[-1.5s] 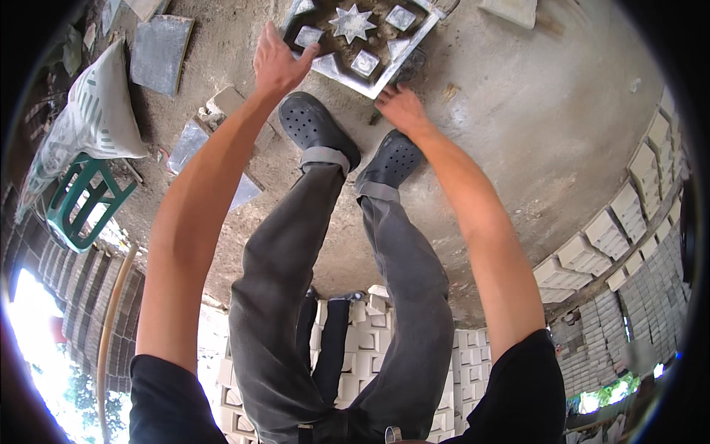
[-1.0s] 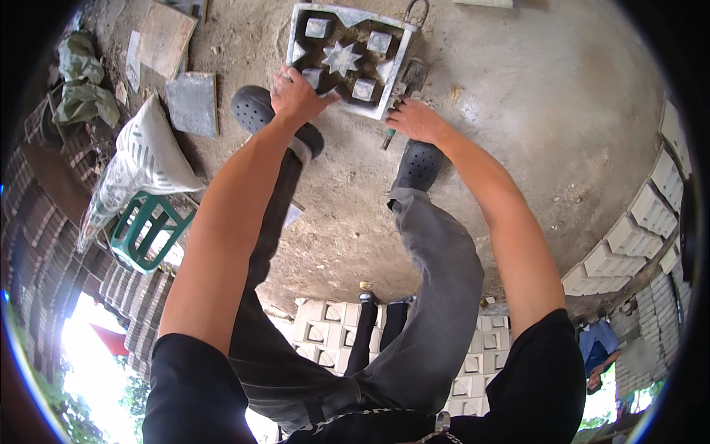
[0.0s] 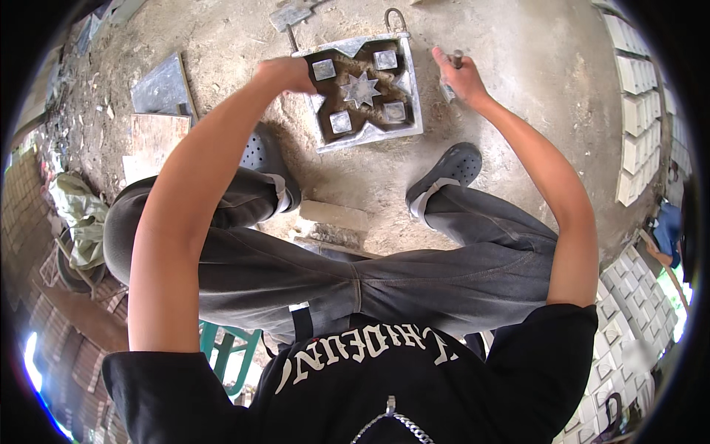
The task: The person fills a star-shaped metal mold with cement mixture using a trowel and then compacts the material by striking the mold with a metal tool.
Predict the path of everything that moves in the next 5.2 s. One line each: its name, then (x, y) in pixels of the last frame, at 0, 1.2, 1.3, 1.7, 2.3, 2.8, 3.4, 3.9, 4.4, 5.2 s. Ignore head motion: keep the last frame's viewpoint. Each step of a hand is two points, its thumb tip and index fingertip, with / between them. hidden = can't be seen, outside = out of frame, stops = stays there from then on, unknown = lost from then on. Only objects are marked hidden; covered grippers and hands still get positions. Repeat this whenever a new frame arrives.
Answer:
small trowel with green-collared handle: (451, 78) (403, 39) (397, 41) (393, 43) (395, 42) (386, 40) (398, 44) (394, 47) (393, 48) (385, 40)
left hand: (315, 93)/(295, 85) (353, 121)/(296, 76) (353, 122)/(296, 77) (351, 121)/(292, 76) (355, 120)/(300, 76) (355, 121)/(298, 76) (355, 121)/(297, 76) (355, 117)/(297, 71) (352, 121)/(296, 76) (351, 122)/(298, 74)
right hand: (434, 52)/(452, 81) (392, 14)/(400, 39) (394, 14)/(402, 40) (389, 19)/(391, 40) (395, 20)/(399, 41) (384, 17)/(393, 39) (398, 22)/(399, 42) (393, 26)/(394, 46) (388, 28)/(386, 43) (380, 21)/(388, 38)

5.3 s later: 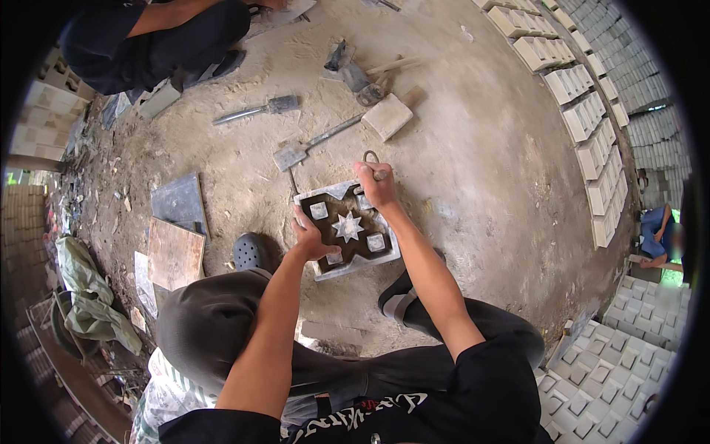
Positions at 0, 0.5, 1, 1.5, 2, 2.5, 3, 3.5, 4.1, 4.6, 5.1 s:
small trowel with green-collared handle: (365, 183) (371, 182) (378, 187) (371, 187) (371, 186) (368, 189) (369, 189) (367, 202) (360, 194) (363, 195) (368, 193)
right hand: (361, 167)/(368, 181) (371, 160)/(375, 176) (380, 170)/(380, 187) (376, 171)/(378, 188) (376, 168)/(378, 186) (369, 176)/(372, 189) (375, 172)/(380, 190) (368, 190)/(375, 206) (355, 181)/(364, 199) (362, 177)/(365, 195) (371, 173)/(370, 191)

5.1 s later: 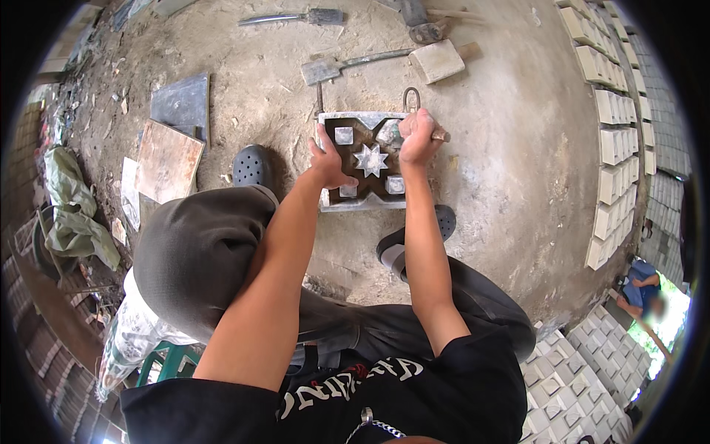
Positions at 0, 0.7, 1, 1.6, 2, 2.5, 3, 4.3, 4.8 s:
small trowel with green-collared handle: (404, 132) (391, 137) (396, 134) (392, 135) (388, 140) (403, 129) (395, 141) (394, 130) (393, 135)
right hand: (414, 111)/(406, 130) (406, 116)/(398, 135) (414, 114)/(404, 134) (401, 110)/(396, 132) (398, 114)/(395, 135) (401, 115)/(403, 135) (392, 128)/(397, 144) (399, 113)/(397, 132) (392, 114)/(395, 133)

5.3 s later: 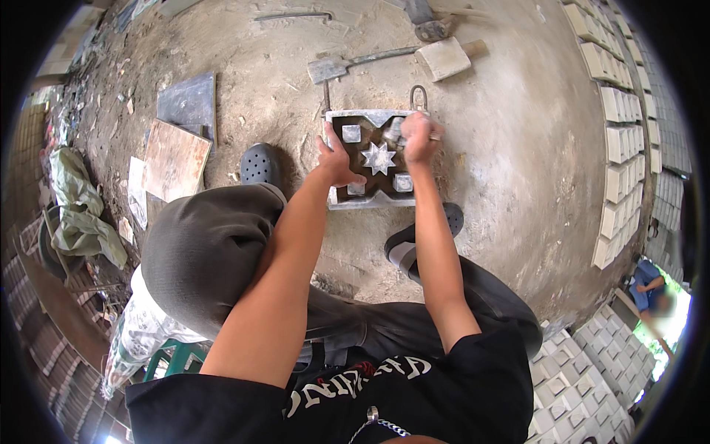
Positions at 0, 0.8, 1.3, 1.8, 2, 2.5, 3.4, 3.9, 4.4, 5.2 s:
right hand: (409, 114)/(405, 131) (416, 111)/(410, 132) (408, 111)/(402, 130) (406, 115)/(404, 133) (404, 107)/(402, 126) (402, 107)/(402, 127) (392, 128)/(399, 140) (399, 114)/(402, 132) (402, 111)/(402, 128) (414, 111)/(407, 130)

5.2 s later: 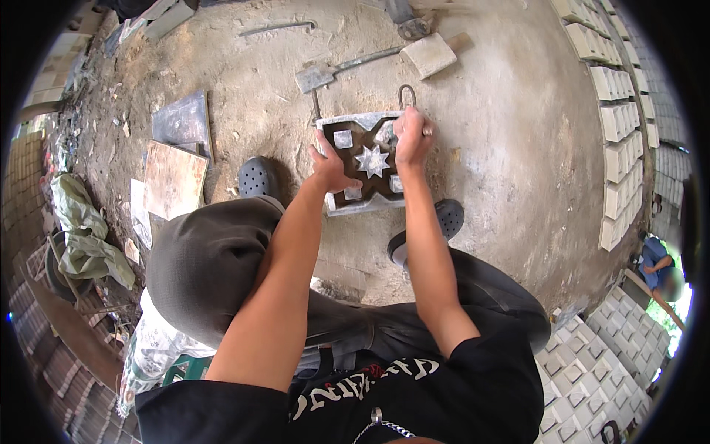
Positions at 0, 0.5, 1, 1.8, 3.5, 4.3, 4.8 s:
small trowel with green-collared handle: (396, 132) (390, 131) (444, 129) (415, 138) (409, 128) (399, 124) (464, 138)
left hand: (363, 186)/(317, 135) (363, 184)/(319, 133) (393, 157)/(351, 110) (396, 148)/(355, 108) (393, 148)/(358, 108) (375, 174)/(358, 111) (386, 141)/(319, 113)
right hand: (411, 112)/(406, 131) (401, 107)/(402, 129) (475, 102)/(467, 130) (428, 128)/(418, 140) (411, 105)/(404, 121) (400, 105)/(402, 124) (502, 111)/(484, 136)

